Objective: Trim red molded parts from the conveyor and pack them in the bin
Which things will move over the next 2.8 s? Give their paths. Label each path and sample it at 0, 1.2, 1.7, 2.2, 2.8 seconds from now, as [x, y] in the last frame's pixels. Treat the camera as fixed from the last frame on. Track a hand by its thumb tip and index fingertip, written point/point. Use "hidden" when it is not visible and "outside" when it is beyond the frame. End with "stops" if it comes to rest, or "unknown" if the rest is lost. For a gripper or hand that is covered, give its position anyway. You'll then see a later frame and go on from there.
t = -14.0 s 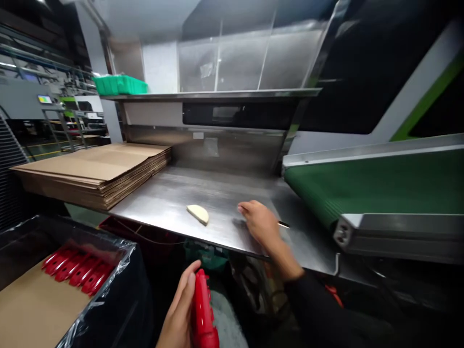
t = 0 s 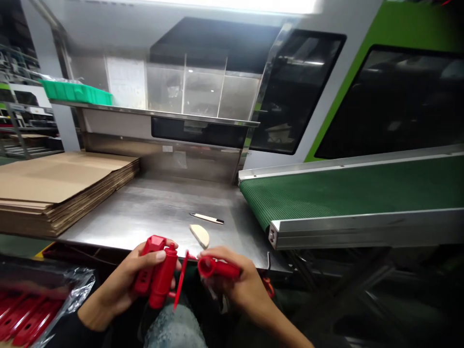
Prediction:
red molded part: [156, 271] hidden hidden [167, 315] [158, 306]
red molded part: [219, 268] [227, 243] [225, 241] stops
red plastic sprue: [182, 276] [232, 276] hidden hidden hidden
slim trimming knife: [207, 217] [207, 217] [207, 217] [207, 217] [204, 205]
right hand: [210, 274]/[200, 262] [240, 303]/[236, 297] unknown

